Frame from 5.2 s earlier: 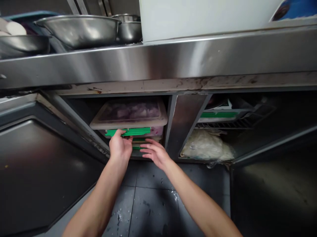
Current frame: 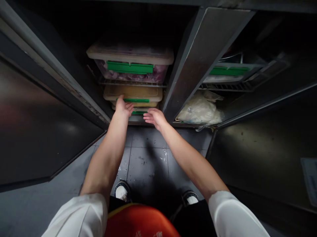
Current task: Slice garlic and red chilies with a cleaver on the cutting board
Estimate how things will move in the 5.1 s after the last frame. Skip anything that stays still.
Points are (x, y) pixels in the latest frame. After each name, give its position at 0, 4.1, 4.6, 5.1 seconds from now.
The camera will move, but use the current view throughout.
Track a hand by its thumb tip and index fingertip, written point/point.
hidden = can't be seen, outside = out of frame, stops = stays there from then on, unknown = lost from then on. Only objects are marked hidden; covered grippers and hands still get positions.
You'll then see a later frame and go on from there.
green-latched box with yellow contents: (133, 95) (133, 99) (134, 99) (133, 102)

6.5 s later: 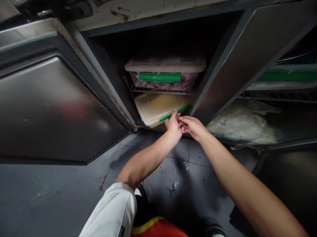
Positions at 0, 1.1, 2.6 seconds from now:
green-latched box with yellow contents: (161, 108) (164, 115) (164, 169)
left hand: (174, 109)/(173, 113) (143, 126)/(144, 131) unknown
right hand: (178, 118)/(179, 120) (172, 114)/(176, 113) (167, 173)/(163, 173)

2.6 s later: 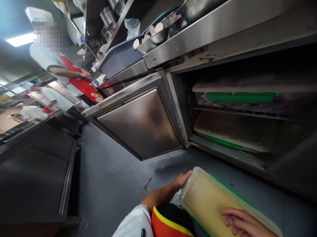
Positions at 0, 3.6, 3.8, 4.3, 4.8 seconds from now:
green-latched box with yellow contents: (223, 209) (203, 156) stops
shallow green-latched box with grayish lid: (233, 134) (234, 131) (234, 131) (235, 131) (241, 129)

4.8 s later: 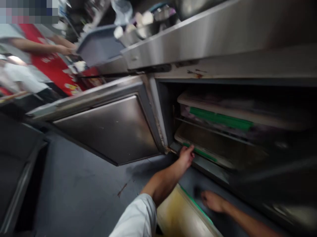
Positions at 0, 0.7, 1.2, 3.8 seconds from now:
shallow green-latched box with grayish lid: (215, 146) (206, 149) hidden (179, 224)
left hand: (195, 144)/(188, 149) (201, 156)/(200, 164) unknown
right hand: (204, 204)/(204, 206) (202, 187)/(200, 187) (211, 197)/(210, 196) (210, 138)/(208, 139)

